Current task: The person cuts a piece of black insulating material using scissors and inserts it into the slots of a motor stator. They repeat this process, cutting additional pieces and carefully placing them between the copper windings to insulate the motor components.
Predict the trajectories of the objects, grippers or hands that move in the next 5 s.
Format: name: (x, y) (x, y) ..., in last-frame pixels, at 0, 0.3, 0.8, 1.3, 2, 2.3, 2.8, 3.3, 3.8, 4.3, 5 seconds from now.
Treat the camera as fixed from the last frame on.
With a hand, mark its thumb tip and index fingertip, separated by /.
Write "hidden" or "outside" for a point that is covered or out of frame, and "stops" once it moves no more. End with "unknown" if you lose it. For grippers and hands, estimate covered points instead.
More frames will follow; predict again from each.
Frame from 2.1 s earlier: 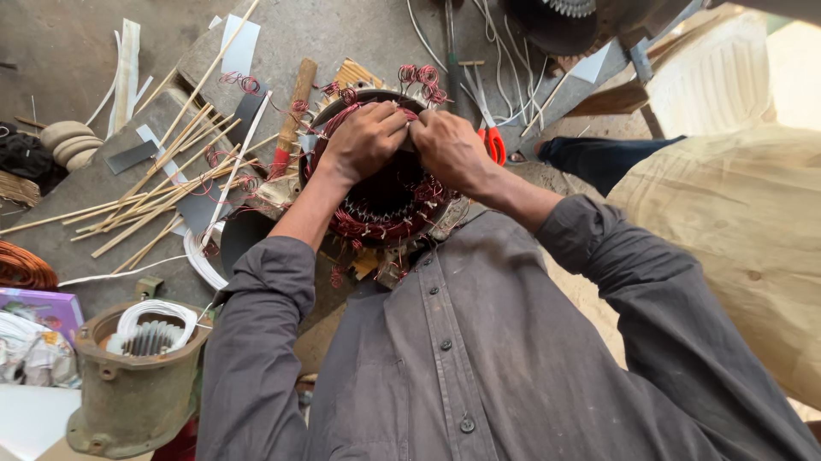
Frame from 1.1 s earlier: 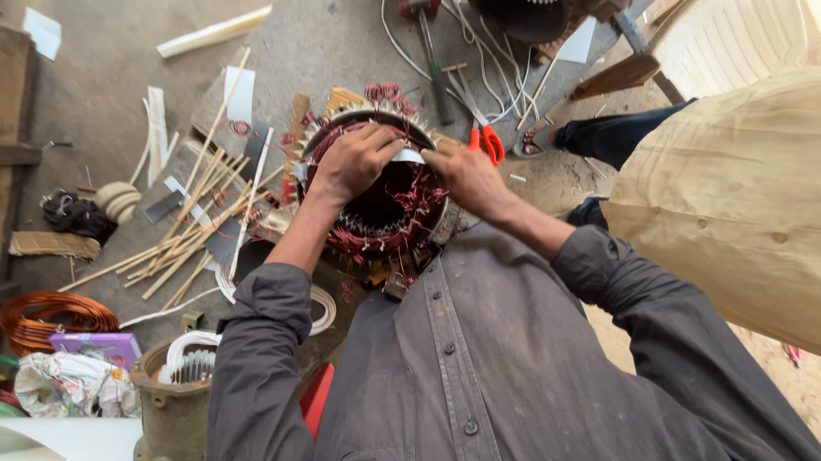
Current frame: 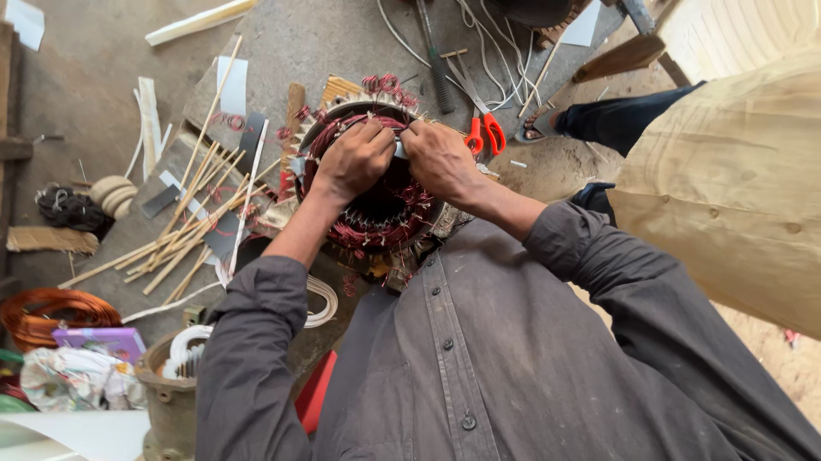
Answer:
motor stator with red copper windings: (371, 182) (371, 182) (371, 182) (371, 182) (371, 176) (371, 182) (374, 177) (373, 181) (372, 178) (372, 178) (399, 201)
small white insulation piece: (399, 150) (402, 146) (408, 139) (469, 92) (428, 85) stops
left hand: (384, 148)/(381, 150) (390, 140)/(390, 140) (398, 128)/(397, 132) (406, 148)/(426, 142) (383, 145)/(384, 126) (382, 121)/(398, 105) (398, 116)/(401, 100) (374, 119)/(384, 102) (370, 120)/(372, 106) (376, 121)/(379, 109) (308, 137)/(315, 121)
right hand: (417, 148)/(413, 144) (416, 139)/(422, 136) (428, 140)/(451, 148) (475, 92)/(489, 101) (441, 167)/(444, 152) (442, 173)/(447, 169) (448, 172)/(441, 168) (446, 166)/(435, 155) (440, 180)/(441, 169) (442, 186)/(442, 170) (491, 186)/(471, 194)

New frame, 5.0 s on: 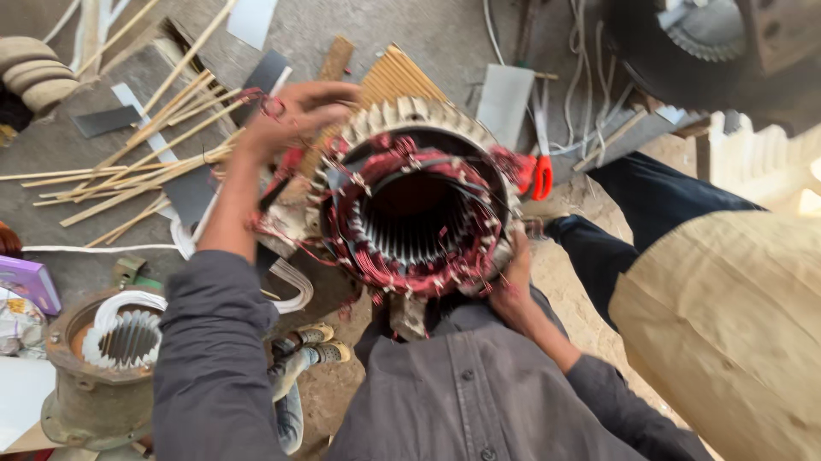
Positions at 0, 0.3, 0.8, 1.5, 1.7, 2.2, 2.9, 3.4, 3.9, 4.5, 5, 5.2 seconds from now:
motor stator with red copper windings: (413, 209) (413, 212) (415, 214) (401, 213) (398, 210) (423, 188) (381, 222) (355, 238) (320, 238) (449, 172) (399, 185) (399, 185)
large black insulation sheet: (252, 304) (252, 304) (252, 304) (252, 304) (252, 304) (252, 304) (252, 304) (252, 304) (252, 304) (301, 352) (343, 336) (308, 375)
orange-handled scissors: (538, 161) (538, 161) (538, 161) (538, 161) (538, 161) (538, 161) (538, 161) (538, 161) (538, 161) (538, 161) (538, 161) (555, 140)
left hand: (344, 119)/(355, 97) (383, 125)/(393, 116) (393, 123)/(402, 124) (340, 136)/(357, 124) (322, 141)/(338, 119) (164, 216)/(165, 205) (295, 223)/(327, 198) (316, 262)/(347, 241) (327, 295)/(360, 267) (364, 272)/(329, 257) (324, 307)/(311, 300) (270, 352)/(262, 363)
right hand: (517, 229)/(491, 225) (518, 247)/(489, 240) (519, 254)/(486, 247) (503, 225)/(473, 227) (505, 200)/(477, 201) (543, 241)/(543, 218) (603, 162)/(609, 131) (788, 39)/outside (760, 6)/outside (573, 156)/(555, 161) (509, 198)/(511, 194) (534, 148)/(549, 139)

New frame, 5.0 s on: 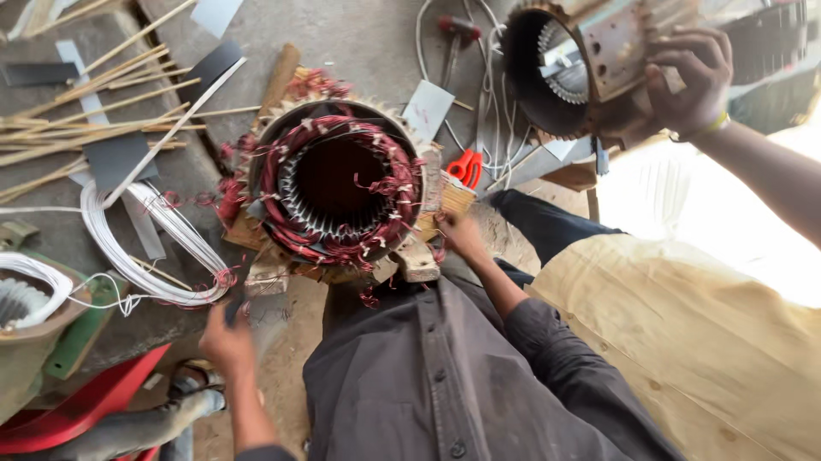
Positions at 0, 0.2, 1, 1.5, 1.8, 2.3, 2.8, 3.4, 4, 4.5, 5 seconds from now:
motor stator with red copper windings: (336, 186) (336, 186) (339, 183) (343, 209) stops
large black insulation sheet: (257, 323) (207, 357) (245, 346) (264, 328) (265, 327) (265, 337) (273, 339) (202, 415) (293, 268) (286, 265) (233, 248)
orange-handled scissors: (468, 159) (471, 157) (468, 247) (468, 247) (468, 247) (468, 247) (468, 247) (468, 247) (468, 247) (468, 247) (465, 190)
left hand: (241, 307)/(227, 298) (169, 343)/(156, 358) (216, 326)/(205, 334) (244, 309)/(230, 304) (242, 312)/(227, 310) (243, 329)/(228, 329) (251, 332)/(237, 331) (166, 429)/(154, 418) (315, 257)/(306, 249) (361, 285)/(359, 279) (313, 237)/(328, 235)
right hand: (434, 214)/(437, 213) (456, 171)/(469, 167) (370, 174)/(424, 124) (362, 235)/(363, 181) (418, 188)/(412, 163) (401, 75)/(405, 76) (416, 136)/(427, 111) (409, 199)/(399, 160) (353, 254)/(347, 236) (321, 210)/(313, 192) (452, 179)/(453, 152)

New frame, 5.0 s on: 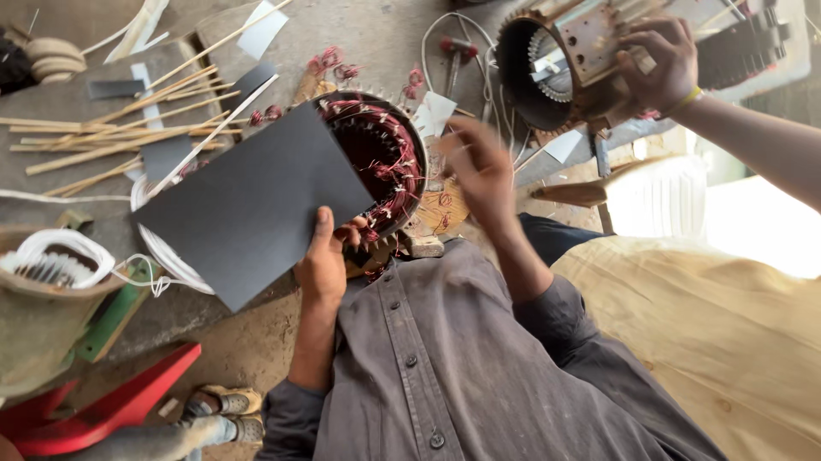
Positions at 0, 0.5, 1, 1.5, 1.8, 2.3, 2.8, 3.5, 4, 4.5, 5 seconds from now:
large black insulation sheet: (254, 205) (257, 217) (258, 212) (225, 221) (186, 234) (170, 276) (181, 284) (204, 265) (221, 234) (212, 241) (215, 238)
orange-handled scissors: (462, 162) (466, 159) (465, 158) (483, 120) (405, 159) (343, 204) (333, 215) (335, 212) (335, 211) (333, 205) (345, 191)
left hand: (325, 209)/(340, 212) (324, 215)/(336, 214) (307, 217)/(317, 213) (276, 222)/(277, 210) (263, 238)/(255, 219) (271, 277)/(262, 264) (290, 266)/(302, 286) (297, 261)/(305, 268) (295, 250)/(301, 252) (291, 251)/(296, 257) (280, 248)/(286, 252)
right hand: (448, 149)/(449, 127) (445, 165)/(468, 174) (456, 150)/(478, 159) (491, 128)/(485, 118) (417, 191)/(407, 170) (368, 237)/(365, 219) (361, 242)/(358, 229) (359, 240)/(357, 223) (360, 241)/(359, 226) (358, 234)/(356, 222) (368, 218)/(369, 200)

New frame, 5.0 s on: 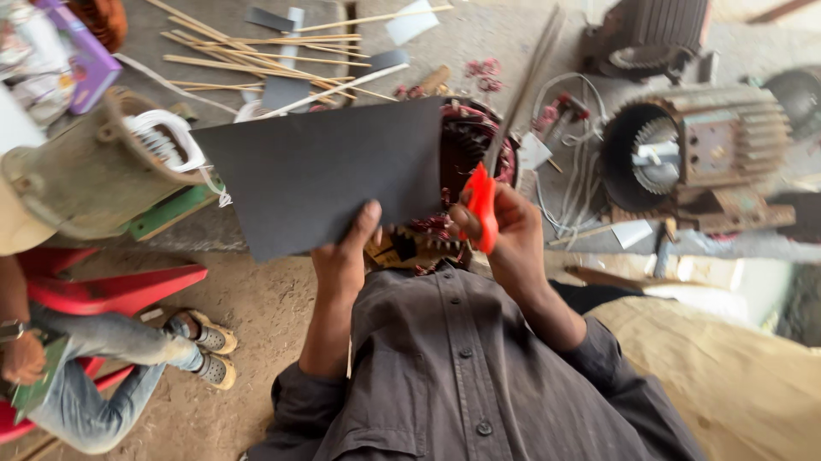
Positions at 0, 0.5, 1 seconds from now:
large black insulation sheet: (323, 175) (257, 127) (280, 138)
orange-handled scissors: (485, 179) (411, 230) (404, 226)
left hand: (373, 208)/(372, 214) (337, 155)/(322, 144) (351, 169)/(343, 162)
right hand: (461, 215)/(465, 201) (415, 275)/(409, 246) (402, 266)/(399, 249)

